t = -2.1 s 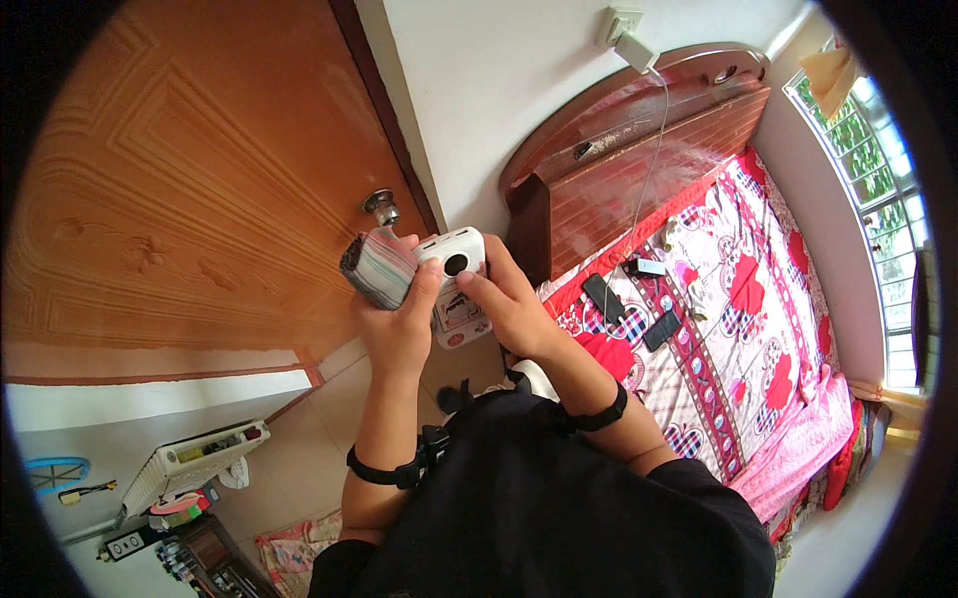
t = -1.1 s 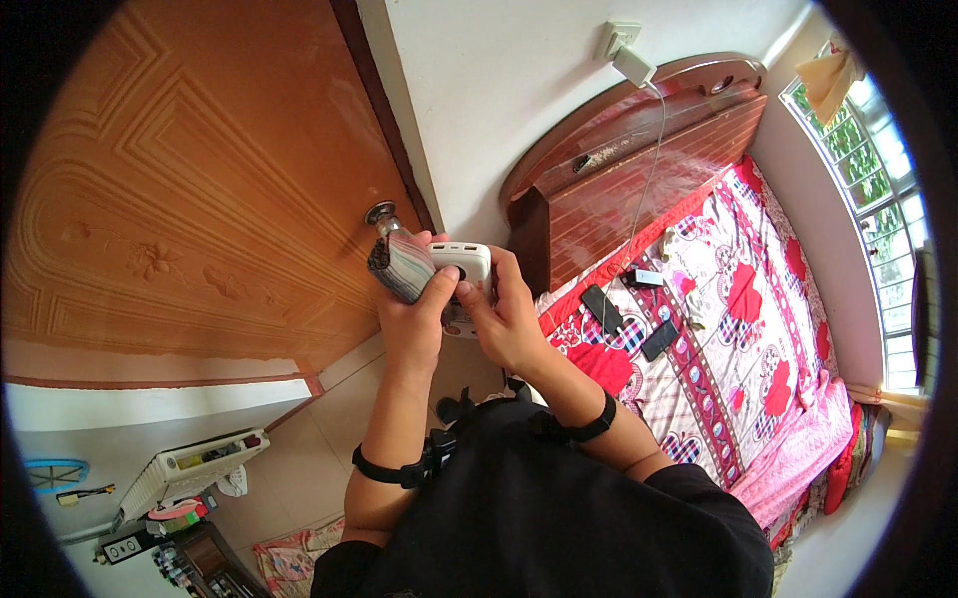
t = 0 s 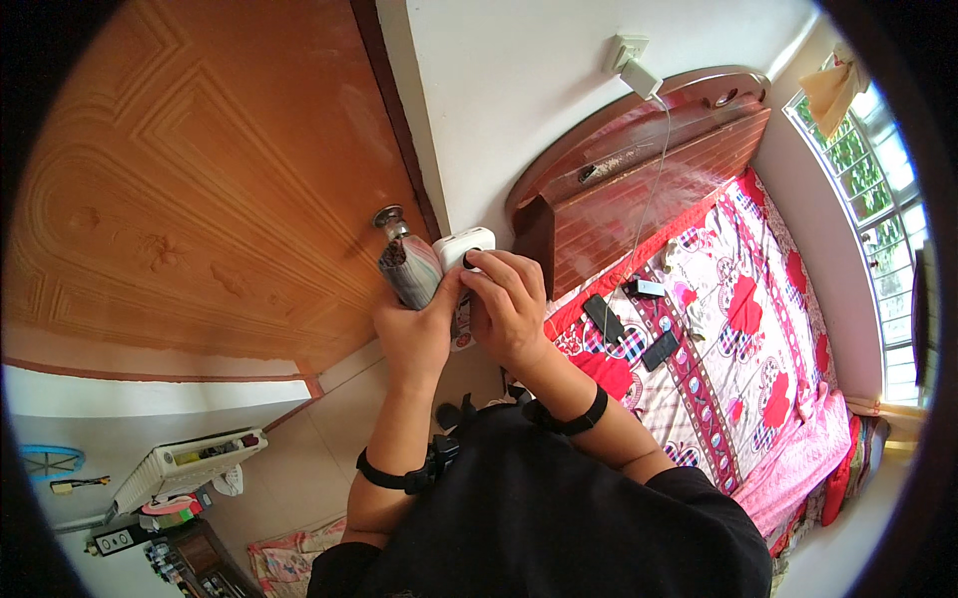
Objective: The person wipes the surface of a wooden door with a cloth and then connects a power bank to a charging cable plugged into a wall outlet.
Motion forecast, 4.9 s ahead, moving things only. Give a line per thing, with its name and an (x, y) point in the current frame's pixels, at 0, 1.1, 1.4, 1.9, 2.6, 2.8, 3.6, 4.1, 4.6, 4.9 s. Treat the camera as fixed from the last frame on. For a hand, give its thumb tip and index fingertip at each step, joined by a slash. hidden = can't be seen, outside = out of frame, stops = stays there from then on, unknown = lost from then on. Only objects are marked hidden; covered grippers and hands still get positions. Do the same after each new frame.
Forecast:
folded grey striped cloth: (410, 271) (400, 280) (403, 286) (366, 330) (330, 381) (293, 393) (363, 333) (440, 275) (447, 303) (441, 315)
white power bank with cartoon print: (464, 272) (464, 302) (466, 318) (437, 361) (395, 410) (369, 404) (430, 362) (504, 318) (526, 315) (518, 328)
left hand: (454, 269)/(436, 259) (447, 275)/(430, 264) (451, 283)/(427, 277) (415, 335)/(398, 321) (367, 388)/(356, 372) (327, 387)/(321, 375) (404, 324)/(391, 308) (469, 258)/(462, 272) (444, 275)/(458, 259) (475, 297)/(454, 281)
right hand: (474, 293)/(468, 269) (489, 266)/(495, 234) (478, 260)/(455, 241) (437, 306)/(424, 291) (388, 361)/(385, 345) (361, 388)/(358, 350) (420, 394)/(411, 347) (509, 260)/(459, 311) (526, 250)/(486, 297) (510, 268)/(471, 315)

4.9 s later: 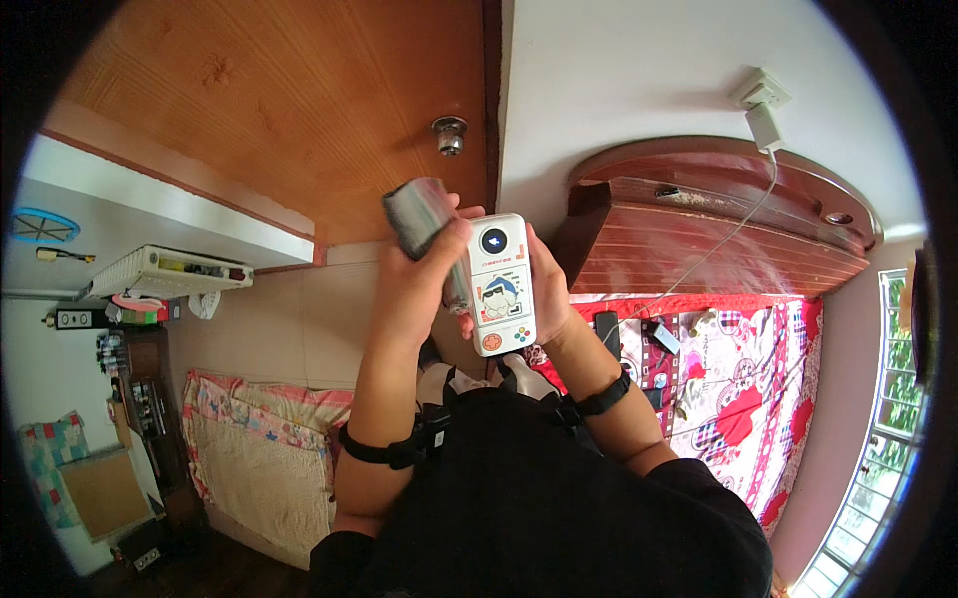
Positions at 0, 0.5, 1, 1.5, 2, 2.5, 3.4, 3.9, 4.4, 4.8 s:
folded grey striped cloth: (424, 227) (444, 227) (456, 248) (456, 223) (513, 249) (512, 251) (467, 250) (505, 244) (510, 237) (532, 249)
white power bank with cartoon print: (500, 286) (488, 292) (496, 286) (518, 283) (536, 286) (552, 262) (569, 320) (546, 293) (545, 291) (569, 299)
left hand: (463, 225)/(459, 203) (476, 240)/(446, 221) (494, 237)/(475, 211) (473, 207)/(488, 200) (551, 254)/(526, 215) (530, 251)/(511, 200) (456, 214)/(489, 190) (524, 239)/(534, 214) (534, 239)/(540, 219) (557, 253)/(550, 223)
right hand: (527, 224)/(460, 246) (507, 232)/(447, 258) (519, 246)/(463, 254) (501, 320)/(515, 261) (509, 289)/(524, 237) (568, 305)/(522, 236) (545, 384)/(556, 263) (514, 331)/(567, 245) (516, 317)/(577, 249) (535, 350)/(576, 246)

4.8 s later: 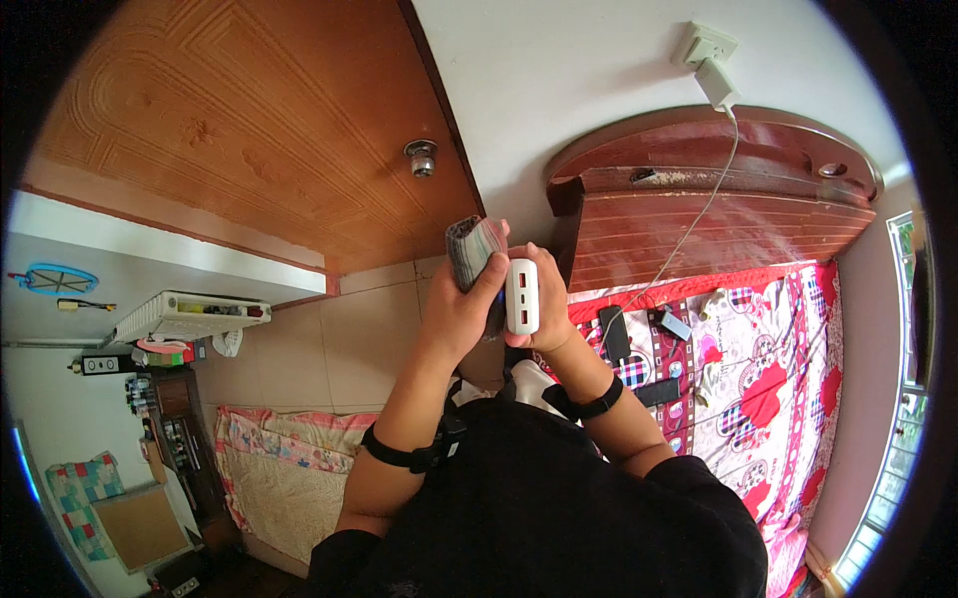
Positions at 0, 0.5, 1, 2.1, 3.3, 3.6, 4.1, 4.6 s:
folded grey striped cloth: (476, 254) (460, 245) (460, 244) (456, 267) (442, 263) stops
white power bank with cartoon print: (522, 296) (501, 289) (497, 289) (496, 297) (491, 294) (486, 285) (483, 284) (496, 296)
left hand: (496, 254)/(494, 227) (484, 244)/(487, 229) (486, 247)/(480, 229) (472, 263)/(477, 246) (458, 249)/(459, 245) (456, 250)/(457, 246) (459, 250)/(463, 243) (464, 253)/(466, 249)
right hand: (496, 350)/(522, 244) (469, 321)/(525, 249) (468, 316)/(532, 254) (477, 323)/(491, 260) (503, 279)/(477, 258) (495, 290)/(480, 254) (478, 312)/(489, 255) (514, 274)/(480, 267)

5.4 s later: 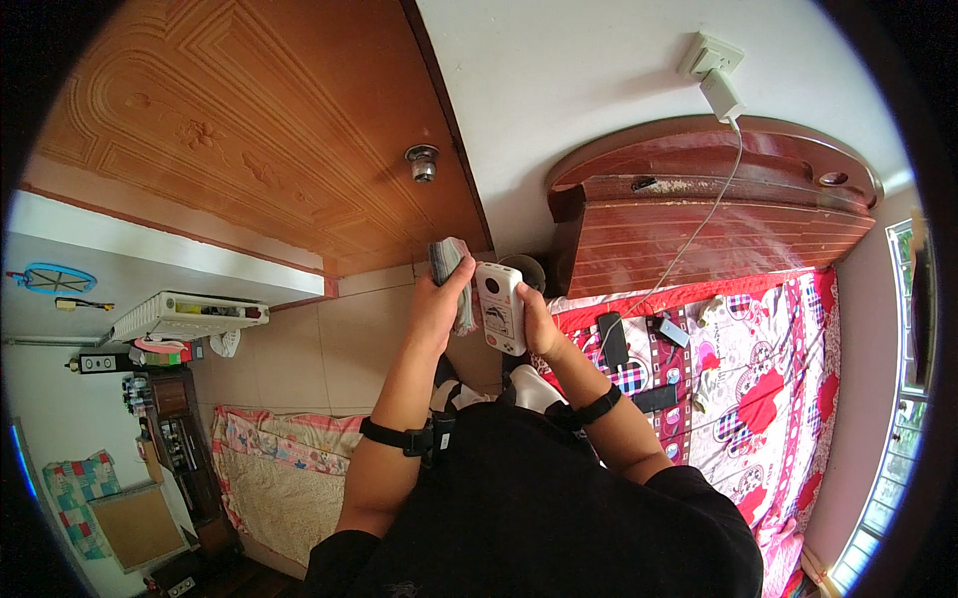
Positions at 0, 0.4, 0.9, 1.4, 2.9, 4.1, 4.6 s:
right hand: (522, 281)/(480, 281) (514, 284)/(481, 274) (523, 278)/(482, 282) (529, 278)/(481, 280) (518, 277)/(477, 286) (510, 283)/(473, 287) (484, 317)/(494, 272)

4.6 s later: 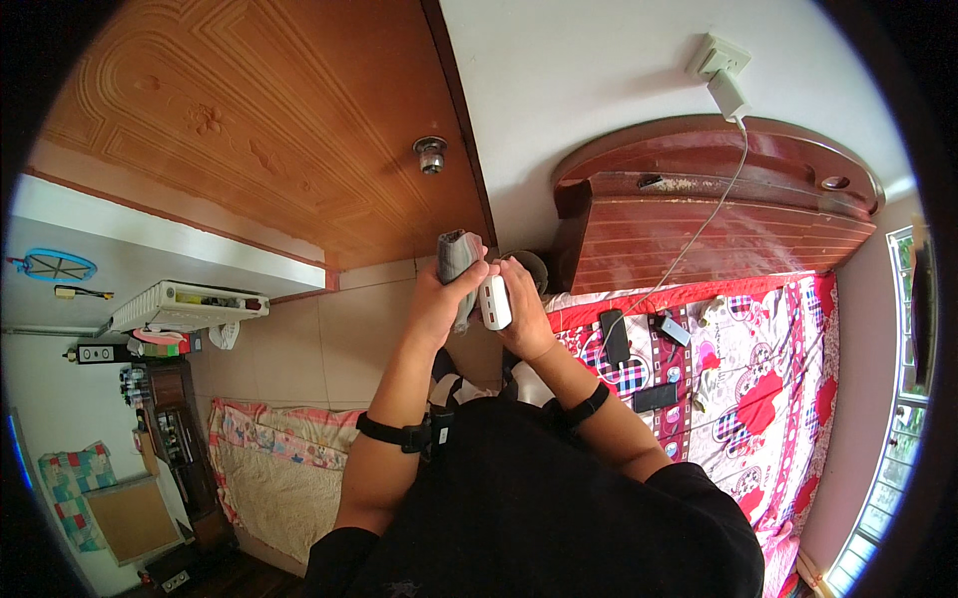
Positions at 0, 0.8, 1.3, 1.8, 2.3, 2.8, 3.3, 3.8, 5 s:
folded grey striped cloth: (461, 262) (443, 274) (417, 246) (413, 227) (325, 247) (296, 262) (274, 248) (288, 258) (254, 274)
white power bank with cartoon print: (494, 300) (497, 282) (466, 279) (419, 289) (346, 301) (302, 309) (277, 306) (321, 271) (294, 267)
left hand: (481, 263)/(476, 244) (431, 246)/(469, 245) (411, 223)/(439, 225) (413, 228)/(445, 225) (309, 256)/(355, 221) (279, 273)/(326, 253) (254, 262)/(297, 223) (275, 265)/(313, 235) (233, 281)/(271, 241)
right hand: (490, 307)/(502, 262) (497, 278)/(490, 242) (476, 266)/(465, 237) (395, 284)/(419, 238) (317, 331)/(343, 233) (294, 340)/(299, 265) (265, 334)/(289, 272) (314, 225)/(315, 236) (315, 223)/(273, 236)

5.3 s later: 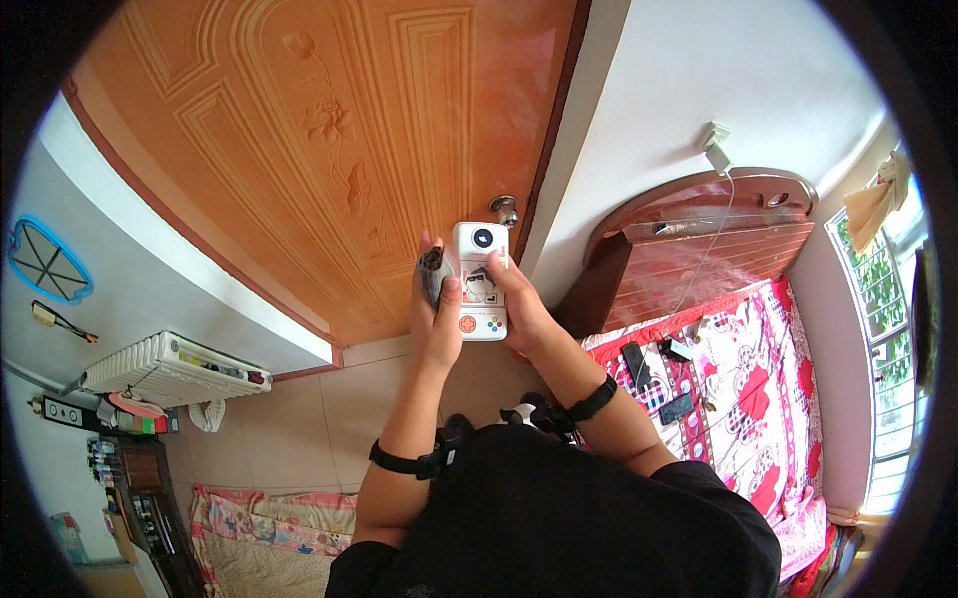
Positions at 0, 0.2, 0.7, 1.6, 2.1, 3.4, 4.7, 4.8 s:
folded grey striped cloth: (436, 274) (416, 249) (439, 272) (416, 279) (444, 291) (463, 292) (447, 278) (431, 272)
white power bank with cartoon print: (481, 281) (469, 301) (492, 258) (482, 282) (477, 250) (488, 274) (483, 285) (475, 297)
left hand: (451, 270)/(431, 238) (408, 247)/(406, 221) (441, 278)/(443, 247) (449, 283)/(424, 251) (469, 288)/(423, 256) (472, 282)/(436, 247) (462, 272)/(444, 253) (451, 267)/(436, 246)
right hand: (488, 254)/(468, 251) (459, 300)/(453, 278) (505, 229)/(487, 225) (469, 288)/(467, 270) (461, 259)/(460, 254) (479, 278)/(495, 288) (490, 284)/(482, 246) (484, 296)/(476, 255)

